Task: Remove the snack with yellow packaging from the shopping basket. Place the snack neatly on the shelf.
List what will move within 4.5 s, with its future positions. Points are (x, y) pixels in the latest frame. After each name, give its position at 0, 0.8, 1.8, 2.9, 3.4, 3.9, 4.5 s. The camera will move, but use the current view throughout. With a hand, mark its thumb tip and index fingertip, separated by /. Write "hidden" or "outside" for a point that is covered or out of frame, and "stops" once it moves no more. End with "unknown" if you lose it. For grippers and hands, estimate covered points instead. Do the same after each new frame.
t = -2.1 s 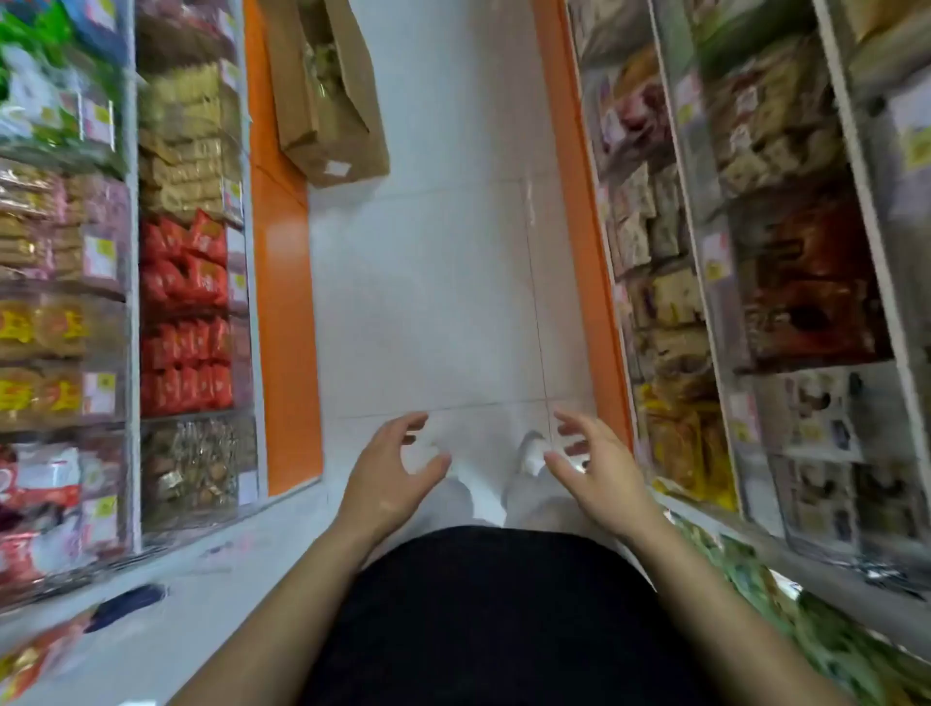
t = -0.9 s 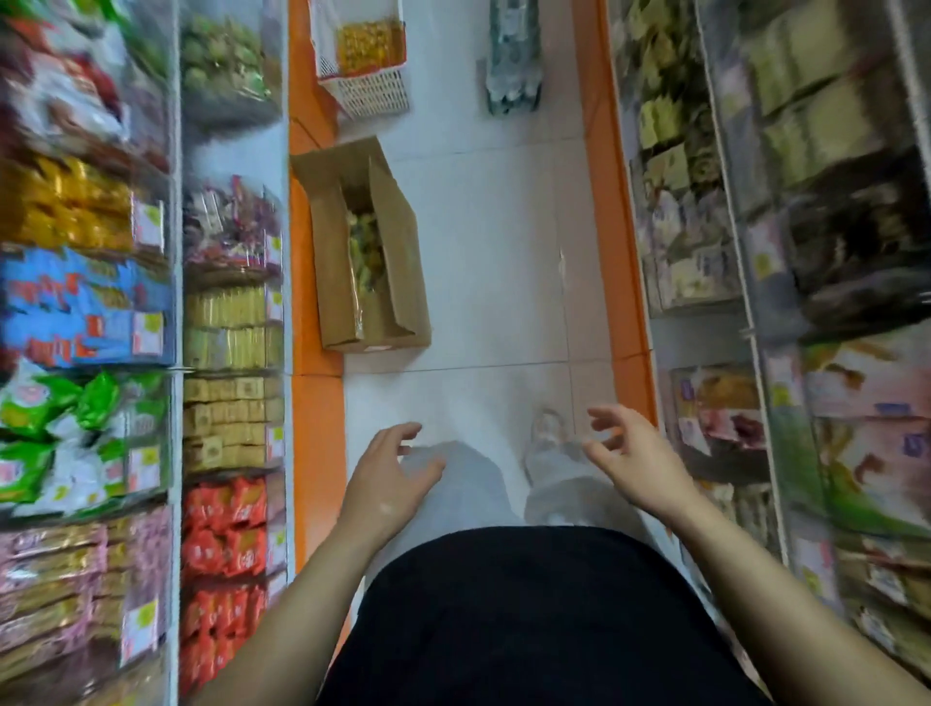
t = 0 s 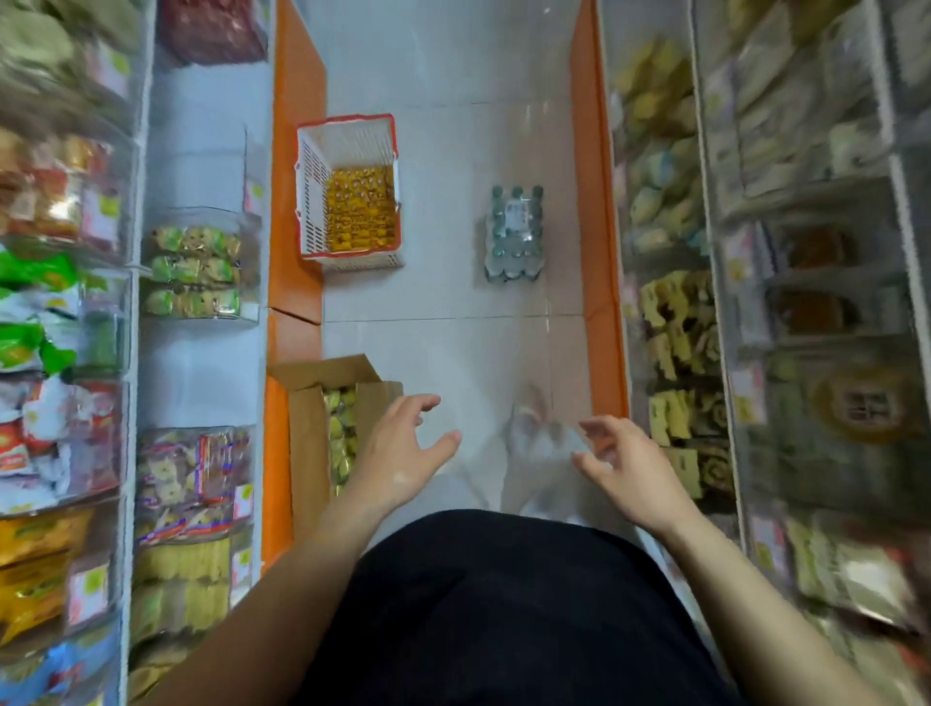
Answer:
yellow snack packet: hidden hidden hidden hidden hidden (309, 157) (289, 156)
bunch of yellow snack packets: hidden hidden hidden (349, 210) (354, 204) (313, 177) (293, 178)
left hand: (457, 429)/(437, 396) outside outside (359, 212)/(344, 215) (369, 214)/(348, 214) (298, 168)/(294, 173) (285, 154)/(268, 180)
right hand: (572, 450)/(580, 421) (513, 23)/(521, 23) outside (366, 206)/(349, 207) (362, 202)/(351, 201) (293, 155)/(296, 172) (270, 143)/(275, 164)

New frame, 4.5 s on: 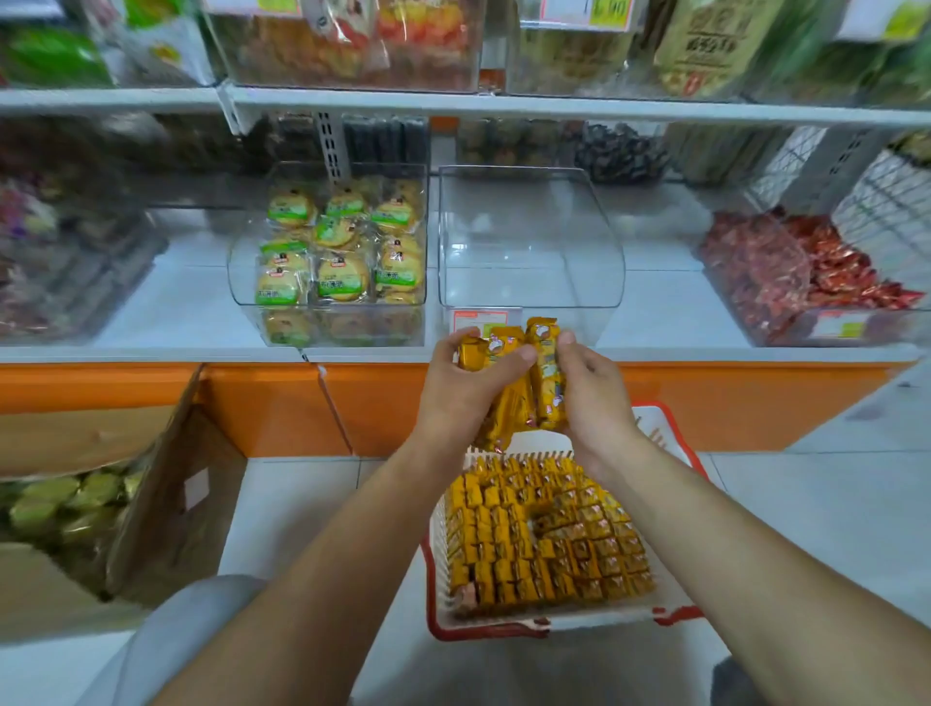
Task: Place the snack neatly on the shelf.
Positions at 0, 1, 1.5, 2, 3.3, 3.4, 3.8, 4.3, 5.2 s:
yellow snack packet: (547, 371) (504, 214) (451, 212) stops
yellow snack packet: hidden hidden hidden hidden (541, 206) (507, 200) (469, 209) (466, 220) (466, 220)
bunch of yellow snack packets: (499, 381) (442, 244) (423, 229) (444, 256) (490, 250) (468, 236) (409, 221) (401, 219) (483, 269)
left hand: (539, 356)/(490, 335) (482, 242)/(433, 209) (458, 225)/(411, 197) (483, 231)/(437, 226) (508, 242)/(493, 218) (485, 229)/(468, 208) (425, 211)/(407, 199) (414, 201)/(397, 188) (516, 240)/(509, 238)
right hand: (564, 330)/(525, 346) (502, 212)/(514, 193) (450, 218)/(462, 199) (488, 240)/(476, 222) (545, 200)/(552, 177) (508, 196)/(511, 175) (473, 210)/(472, 204) (469, 216)/(493, 214) (562, 262)/(565, 254)

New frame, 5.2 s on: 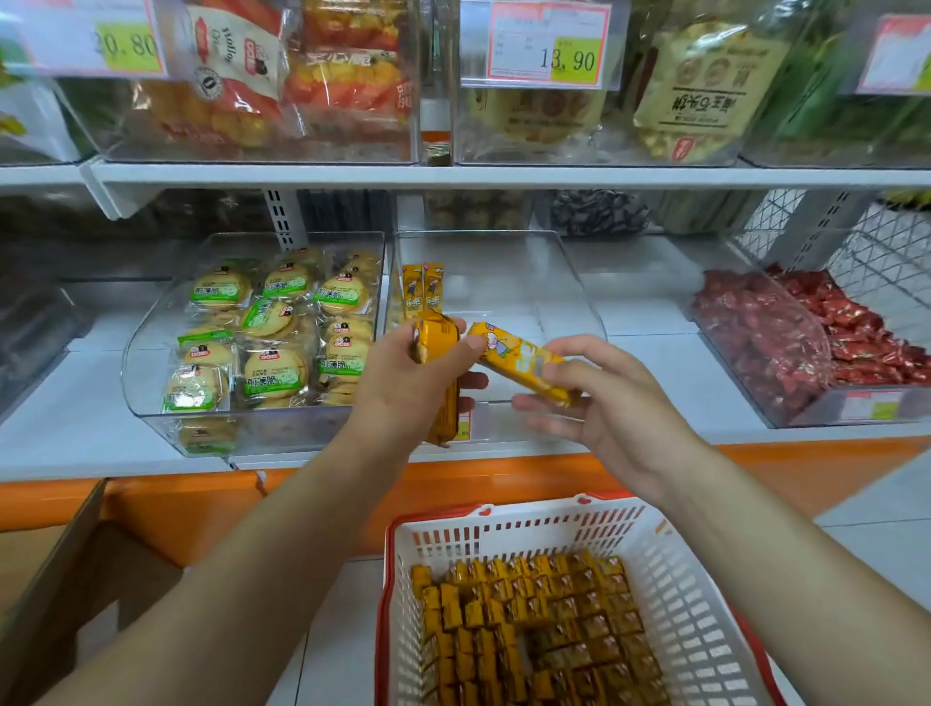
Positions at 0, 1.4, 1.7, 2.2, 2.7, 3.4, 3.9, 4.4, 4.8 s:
yellow snack packet: (521, 362) (453, 293) (453, 294) (448, 293) (414, 337) (493, 304) (622, 276) (622, 262) (509, 294)
bunch of yellow snack packets: (438, 371) (378, 321) (383, 327) (381, 325) (395, 356) (470, 325) (503, 311) (505, 309) (464, 283)
left hand: (477, 336)/(470, 331) (399, 327)/(370, 276) (404, 333)/(370, 287) (402, 334)/(369, 286) (438, 357)/(413, 322) (456, 320)/(435, 306) (507, 317)/(507, 286) (520, 302)/(526, 275) (472, 281)/(473, 254)
right hand: (537, 365)/(539, 353) (449, 297)/(469, 299) (456, 300)/(470, 279) (446, 291)/(454, 271) (431, 313)/(410, 302) (507, 305)/(515, 278) (633, 276)/(646, 267) (625, 274)/(646, 265) (496, 302)/(499, 303)

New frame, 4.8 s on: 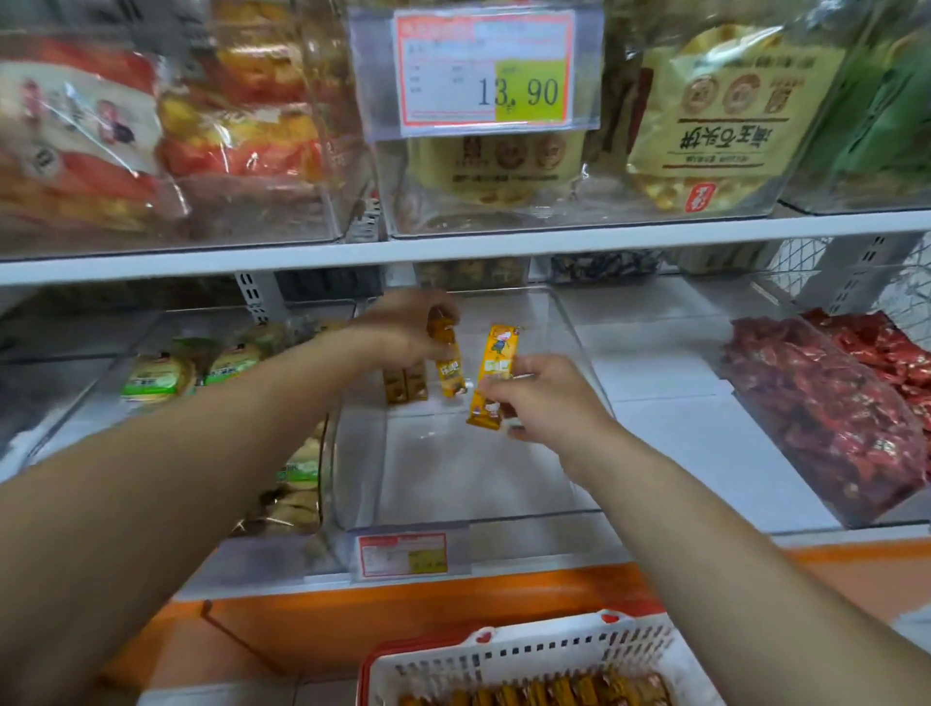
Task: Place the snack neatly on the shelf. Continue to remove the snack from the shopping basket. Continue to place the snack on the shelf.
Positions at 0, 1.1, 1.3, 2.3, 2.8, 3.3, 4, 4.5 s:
yellow snack packet: (493, 376) (458, 365) stops
bunch of yellow snack packets: (447, 354) (435, 371) stops
left hand: (455, 353)/(455, 321) (423, 340)/(423, 332) (430, 344)/(425, 330) outside outside outside outside/(537, 691) outside/(447, 671)
right hand: (477, 385)/(481, 386) (455, 362)/(469, 351) (458, 363)/(477, 346) outside outside outside outside/(549, 690) outside/(578, 704)

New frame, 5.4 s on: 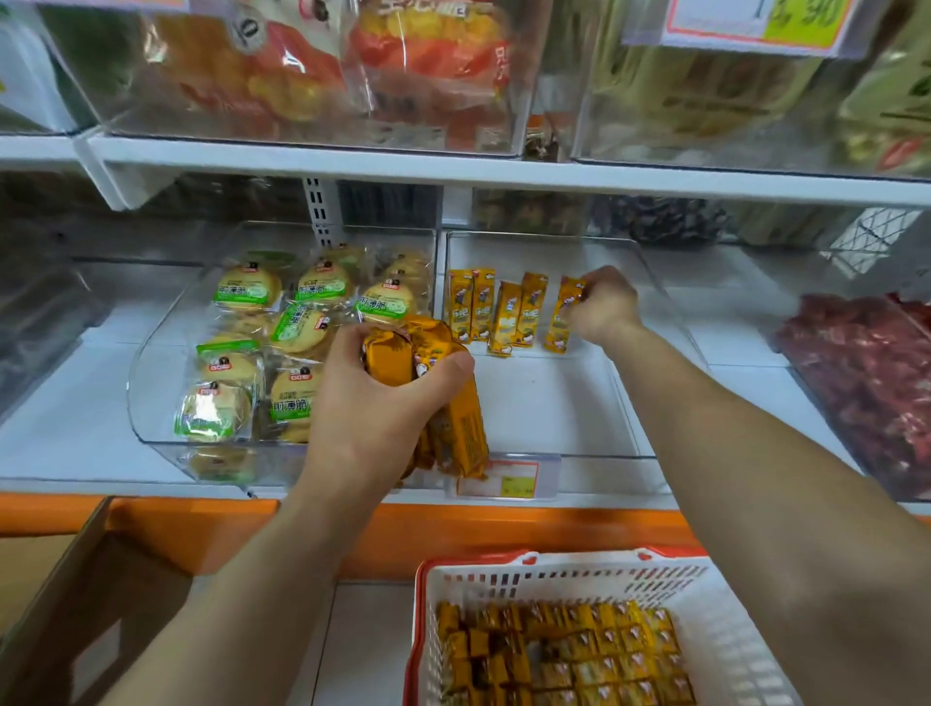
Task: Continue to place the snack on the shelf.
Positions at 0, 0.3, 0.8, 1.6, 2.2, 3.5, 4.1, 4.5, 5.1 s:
yellow snack packet: (463, 415) (459, 417) (460, 422) (463, 419) (465, 420) (549, 449) (609, 417) (566, 419) (576, 310)
yellow snack packet: hidden hidden hidden hidden hidden hidden (518, 425) (482, 402) (439, 362)
bunch of yellow snack packets: (412, 378) (408, 377) (408, 379) (412, 377) (412, 376) (476, 414) (472, 419) (436, 400) (395, 365)
left hand: (462, 354)/(411, 334) (462, 364)/(409, 334) (463, 363)/(411, 340) (465, 362)/(418, 341) (466, 360)/(416, 342) (547, 362)/(516, 368) (530, 391)/(509, 372) (492, 365)/(468, 354) (451, 329)/(418, 317)
right hand: (571, 308)/(576, 300) (566, 301)/(562, 293) (559, 298)/(565, 286) (504, 337)/(513, 339) (504, 339)/(567, 308) (526, 478)/(542, 365) (606, 409)/(639, 360) (551, 435)/(577, 407) (573, 307)/(592, 274)

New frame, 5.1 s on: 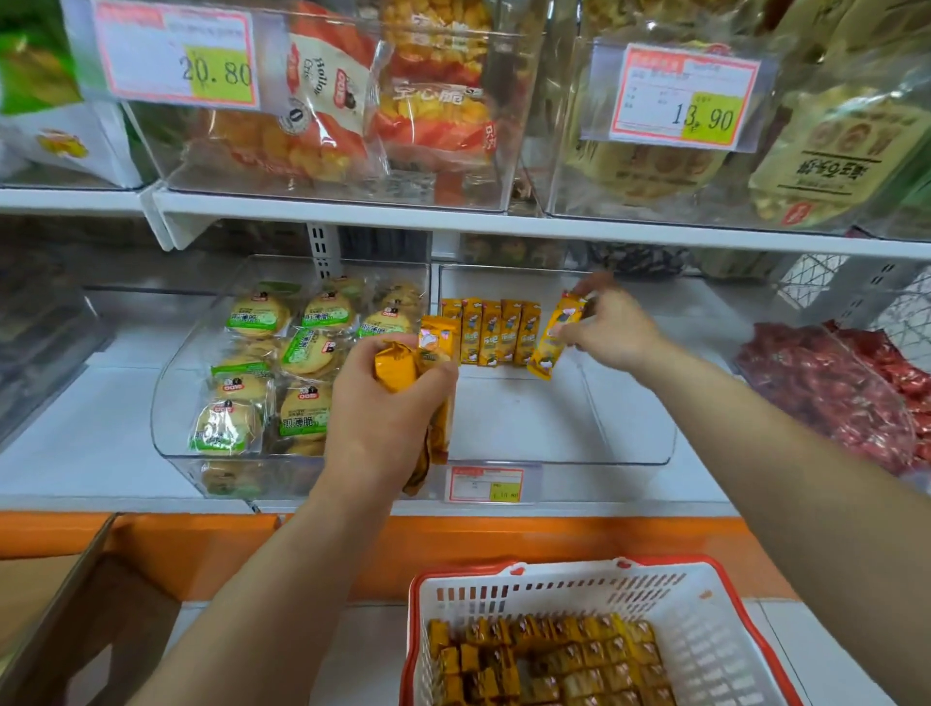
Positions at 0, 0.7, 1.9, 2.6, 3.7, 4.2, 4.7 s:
yellow snack packet: (439, 378) (427, 376) (542, 478) (585, 331) (690, 346) stops
bunch of yellow snack packets: (402, 381) (391, 385) (451, 424) (448, 382) (572, 328) (595, 310) (665, 354)
left hand: (450, 350)/(421, 340) (434, 366)/(408, 347) (513, 404)/(483, 380) (468, 376)/(457, 337) (583, 325)/(567, 289) (601, 304)/(586, 297) (649, 327)/(627, 317)
right hand: (553, 333)/(569, 304) (557, 324)/(566, 299) (514, 475)/(502, 363) (585, 331)/(575, 306) (658, 402)/(650, 353) (656, 407)/(662, 352) (671, 359)/(664, 330)

